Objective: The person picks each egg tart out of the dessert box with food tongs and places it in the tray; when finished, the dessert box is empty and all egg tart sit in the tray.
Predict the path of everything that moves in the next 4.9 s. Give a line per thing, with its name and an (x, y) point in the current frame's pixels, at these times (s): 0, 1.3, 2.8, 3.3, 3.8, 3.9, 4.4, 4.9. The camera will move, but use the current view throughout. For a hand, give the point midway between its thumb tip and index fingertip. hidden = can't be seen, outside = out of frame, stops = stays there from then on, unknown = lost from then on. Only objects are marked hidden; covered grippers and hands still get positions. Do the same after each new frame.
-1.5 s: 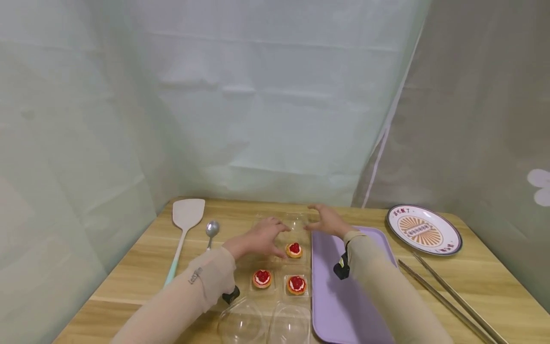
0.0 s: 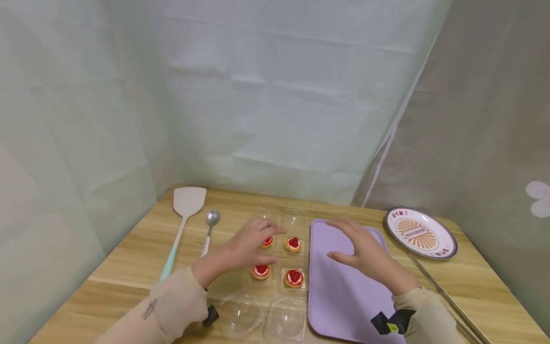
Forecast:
metal food tongs: (449, 301) (449, 301) (441, 300) (440, 296) (445, 278) (443, 276) (430, 265) (399, 268)
left hand: (273, 247) (276, 272) stops
right hand: (318, 239) (414, 285) (432, 300) (436, 296) (436, 284) (434, 282) (424, 274) (384, 269)

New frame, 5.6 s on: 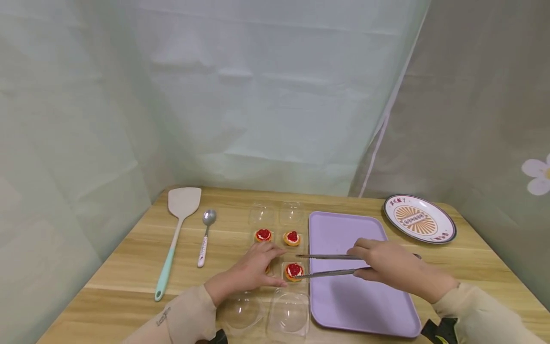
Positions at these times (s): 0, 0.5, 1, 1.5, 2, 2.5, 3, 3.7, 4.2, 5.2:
metal food tongs: (354, 264) (349, 267) (350, 267) (355, 261) (371, 249) (395, 253) (408, 271) (412, 284) (413, 282) (375, 267)
egg tart with red topping: (295, 271) (295, 271) (295, 271) (296, 262) (309, 245) (329, 244) (344, 258) (351, 271) stops
right hand: (342, 266) (336, 268) (336, 270) (341, 264) (358, 253) (382, 257) (398, 276) (403, 289) (403, 287) (363, 271)

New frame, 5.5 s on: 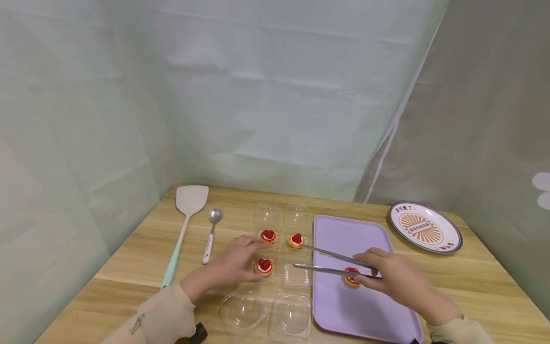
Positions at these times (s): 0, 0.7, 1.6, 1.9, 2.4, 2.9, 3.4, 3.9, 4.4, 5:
metal food tongs: (360, 269) (320, 268) (320, 265) (323, 262) (339, 254) (360, 254) (380, 266) (386, 281) (385, 286) (386, 287)
egg tart with red topping: (265, 267) (265, 267) (264, 265) (266, 260) (280, 247) (299, 244) (319, 253) (327, 267) (325, 273) (325, 274)
right hand: (345, 272) (307, 272) (303, 268) (307, 264) (325, 257) (346, 258) (367, 271) (373, 284) (371, 290) (374, 290)

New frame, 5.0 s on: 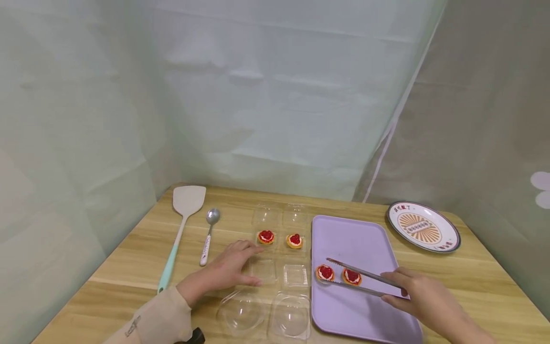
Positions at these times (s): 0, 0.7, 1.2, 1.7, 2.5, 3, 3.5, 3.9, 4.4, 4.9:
metal food tongs: (386, 288) (383, 274) (364, 252) (348, 244) (342, 244) (344, 244) (348, 242) (356, 243) (372, 248) (386, 254)
egg tart with red topping: (294, 241) (294, 241) (294, 241) (294, 241) (295, 241) (296, 241) (298, 236) (304, 236) (317, 238) (329, 241)
left hand: (254, 267) (256, 250) (271, 231) (282, 236) stops
right hand: (373, 291) (369, 278) (352, 254) (336, 246) (327, 248) (329, 248) (334, 246) (342, 246) (357, 252) (370, 256)

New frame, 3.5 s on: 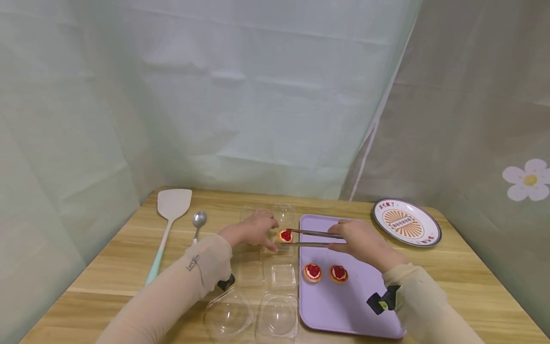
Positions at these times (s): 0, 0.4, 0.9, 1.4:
metal food tongs: (335, 240) (343, 241) (358, 245) (371, 250)
egg tart with red topping: (285, 236) (292, 235) (304, 237) (316, 240)
right hand: (321, 244) (329, 244) (343, 249) (356, 252)

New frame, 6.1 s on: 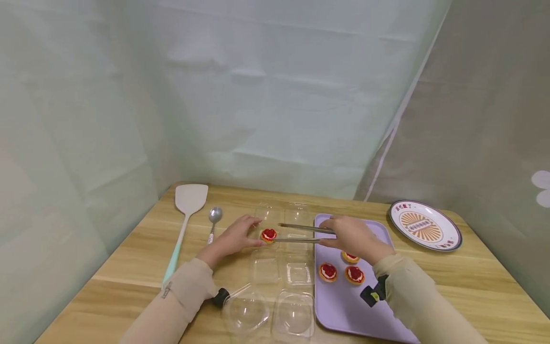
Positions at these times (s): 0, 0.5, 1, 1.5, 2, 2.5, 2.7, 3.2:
metal food tongs: (324, 236) (316, 233) (317, 233) (321, 231) (331, 228) (347, 230) (353, 233) (366, 239)
egg tart with red topping: (269, 236) (269, 236) (269, 235) (270, 229) (279, 221) (292, 218) (297, 219) (311, 225)
right hand: (311, 239) (302, 237) (301, 237) (305, 235) (317, 230) (334, 231) (340, 234) (354, 242)

